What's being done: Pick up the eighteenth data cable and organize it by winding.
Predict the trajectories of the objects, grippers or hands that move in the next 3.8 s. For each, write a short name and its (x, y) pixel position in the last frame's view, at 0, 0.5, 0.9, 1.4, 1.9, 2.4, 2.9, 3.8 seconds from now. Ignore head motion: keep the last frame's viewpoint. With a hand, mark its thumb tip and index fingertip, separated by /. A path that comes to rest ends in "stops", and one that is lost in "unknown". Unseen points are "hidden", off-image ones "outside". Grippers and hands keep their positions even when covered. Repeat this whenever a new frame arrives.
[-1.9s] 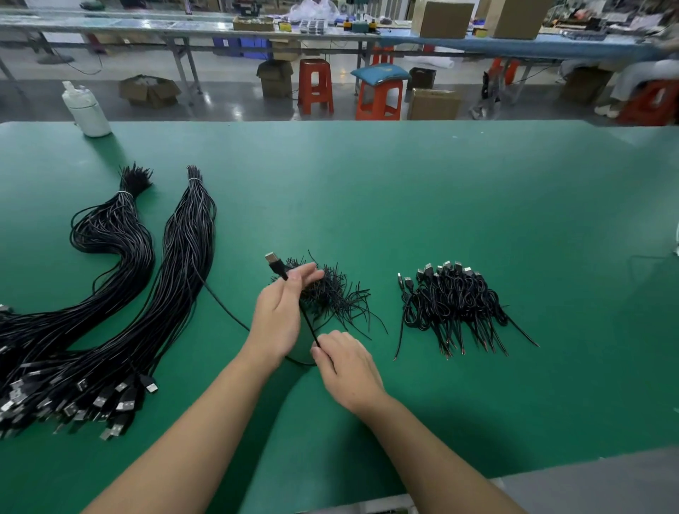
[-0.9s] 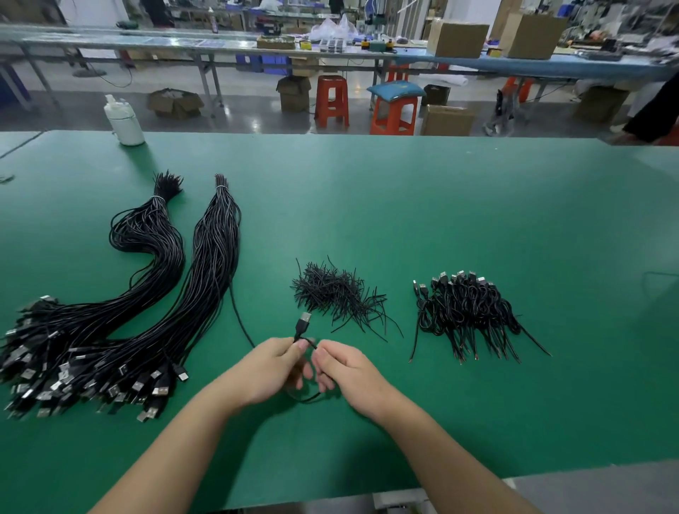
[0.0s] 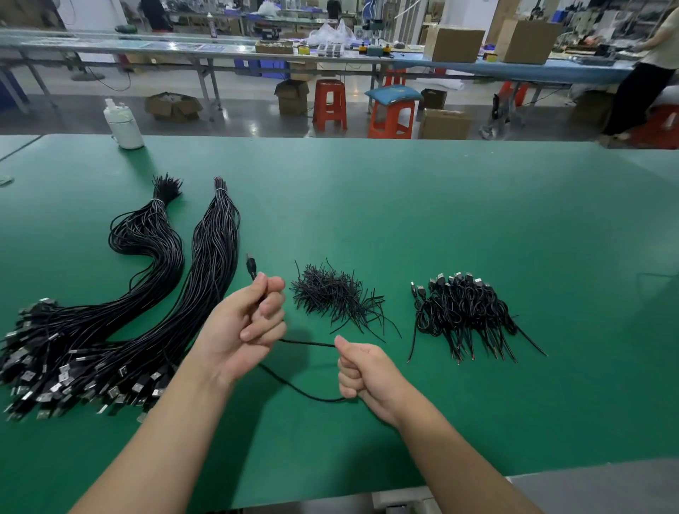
black USB data cable: (297, 342) (322, 340) (313, 331) (336, 344) (315, 328) (309, 355) (325, 355) (329, 342)
left hand: (268, 278)/(285, 289) (327, 350)/(334, 373) (304, 299)/(331, 300) (336, 346)/(334, 378) (314, 327)/(329, 337) (309, 308)/(321, 320) (334, 330)/(347, 357) (336, 336)/(331, 345)
right hand: (333, 338)/(359, 365) (332, 326)/(338, 351) (331, 328)/(334, 353) (336, 331)/(338, 355) (329, 339)/(319, 347) (312, 376)/(309, 364) (319, 371)/(320, 357) (330, 357)/(327, 365)

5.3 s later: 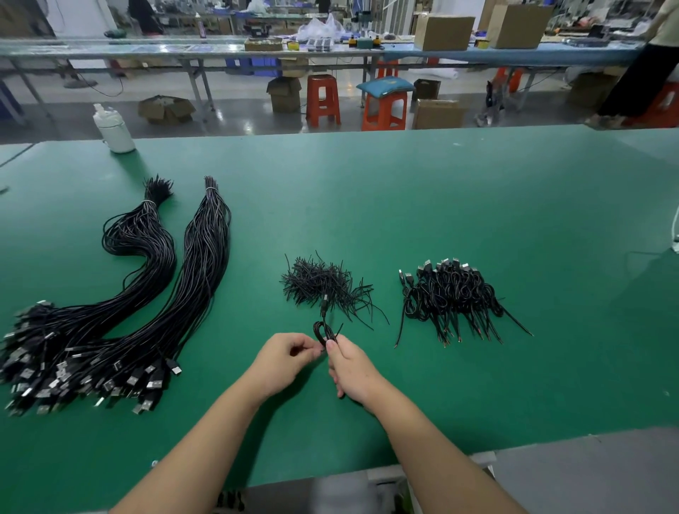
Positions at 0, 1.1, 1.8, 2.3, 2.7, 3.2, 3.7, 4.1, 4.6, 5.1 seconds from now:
black USB data cable: (325, 335) (303, 355) (296, 362) (302, 359) (309, 347) (314, 329) (324, 327) (324, 323) (338, 330) (330, 320)
short black twist tie: (330, 340) (300, 352) hidden hidden hidden (310, 321) (317, 322) stops
left hand: (316, 352)/(322, 354) (298, 345)/(303, 352) (303, 344)/(292, 359) (289, 356)/(298, 363) (293, 345)/(293, 351) (304, 320)/(303, 323) (309, 323)/(310, 325) (310, 325)/(314, 325) (326, 327)/(326, 328) (315, 323)/(312, 327)
right hand: (328, 341)/(325, 357) (298, 362)/(312, 361) (298, 362)/(308, 364) (310, 367)/(311, 366) (299, 349)/(317, 321) (318, 313)/(315, 306) (320, 332)/(314, 313) (324, 326)/(321, 308) (332, 307)/(327, 327) (326, 328)/(324, 315)

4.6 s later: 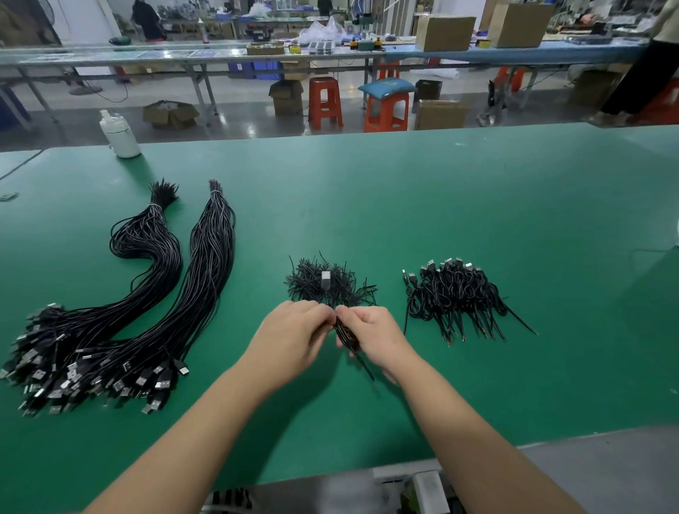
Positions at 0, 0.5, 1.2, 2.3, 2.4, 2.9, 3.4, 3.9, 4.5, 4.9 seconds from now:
black USB data cable: (343, 330) (334, 320) (339, 325) (340, 329) (340, 329) (374, 319) (428, 282) (428, 280) hidden hidden
short black twist tie: (323, 319) (325, 321) hidden (336, 324) (336, 324) hidden hidden hidden hidden hidden
left hand: (331, 326)/(330, 327) (319, 323)/(317, 327) (321, 320)/(322, 324) (328, 324)/(328, 323) (329, 323)/(324, 316) (279, 324)/(274, 324) (262, 337)/(264, 335) stops
right hand: (337, 307)/(331, 327) (331, 327)/(328, 315) (341, 316)/(327, 305) (339, 319)/(327, 332) (339, 321)/(326, 331) (370, 316)/(375, 327) (425, 285)/(442, 301) (421, 282)/(438, 302) (393, 296)/(402, 302) (353, 316)/(359, 328)

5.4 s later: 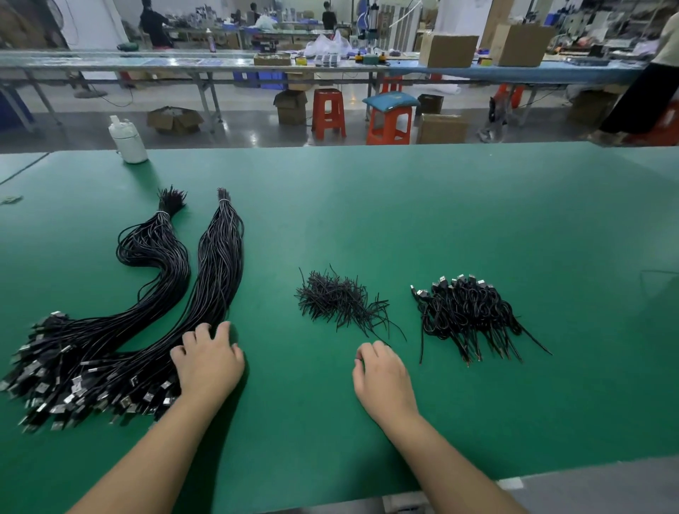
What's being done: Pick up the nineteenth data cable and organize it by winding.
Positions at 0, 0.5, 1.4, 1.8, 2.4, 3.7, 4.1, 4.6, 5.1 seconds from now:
black USB data cable: hidden hidden (238, 316) (280, 330) (330, 362) (299, 331) (307, 365) (329, 348) (315, 337)
left hand: (230, 347)/(222, 327) (226, 331)/(228, 332) (242, 342)/(254, 345) (289, 332)/(276, 334) (352, 335)/(360, 335) (293, 307)/(315, 310) (315, 314)/(328, 332) (326, 352)/(319, 372) (314, 294)/(330, 306)
right hand: (359, 359)/(359, 360) (356, 358)/(358, 360) (356, 358)/(358, 360) (355, 358)/(358, 361) (350, 355)/(341, 365) (315, 338)/(323, 368) (324, 343)/(339, 376) (336, 350)/(335, 367) (333, 344)/(355, 372)

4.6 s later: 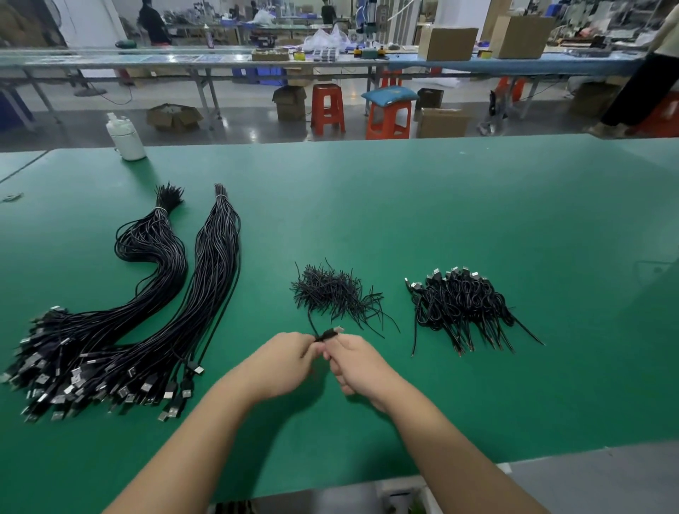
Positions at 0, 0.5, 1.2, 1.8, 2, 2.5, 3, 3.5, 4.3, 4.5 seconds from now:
black USB data cable: (321, 338) (307, 327) (313, 336) (325, 347) (333, 345) (331, 339) (320, 333) (370, 326) (353, 334) (352, 335)
left hand: (318, 342)/(312, 362) (305, 285)/(321, 296) (312, 310)/(333, 317) (337, 322)/(342, 339) (328, 340)/(343, 353) (341, 341)/(335, 345) (330, 336)/(325, 346) (332, 317)/(335, 319) (330, 337)/(333, 333) (339, 344)/(345, 342)
right hand: (329, 340)/(327, 357) (325, 334)/(346, 361) (320, 343)/(316, 363) (315, 366)/(322, 349) (331, 362)/(327, 349) (337, 355)/(334, 359) (327, 352)/(326, 365) (368, 334)/(366, 354) (353, 340)/(357, 359) (353, 342)/(353, 358)

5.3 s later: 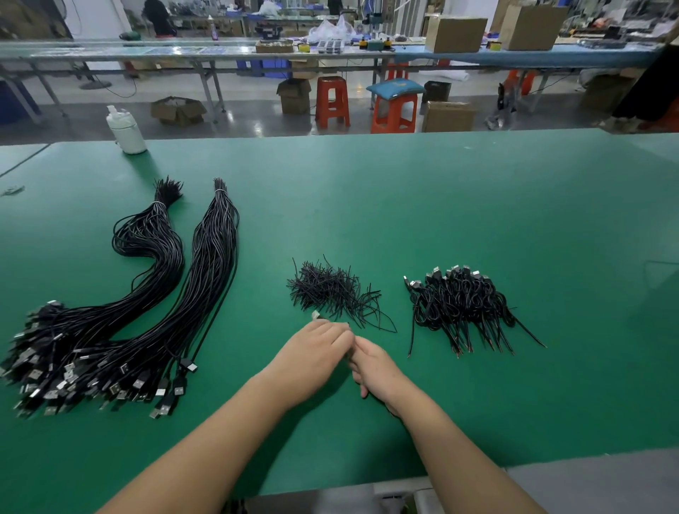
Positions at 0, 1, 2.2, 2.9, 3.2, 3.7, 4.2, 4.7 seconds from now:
black USB data cable: (348, 346) (349, 363) (344, 367) (339, 355) (344, 363) (332, 329) (328, 325) (324, 312)
short black twist tie: hidden (334, 348) (333, 359) (336, 353) (331, 345) (323, 329) (320, 322) (317, 314)
left hand: (336, 348)/(347, 347) (325, 346)/(332, 351) (329, 358)/(328, 362) (331, 349)/(331, 354) (332, 350)/(334, 350) (314, 326)/(316, 330) (314, 310)/(313, 314) (305, 311)/(307, 314)
right hand: (345, 342)/(341, 360) (337, 359)/(334, 356) (332, 368)/(332, 363) (338, 357)/(337, 350) (344, 350)/(347, 342) (326, 344)/(323, 326) (329, 309)/(325, 313) (321, 325)/(317, 329)

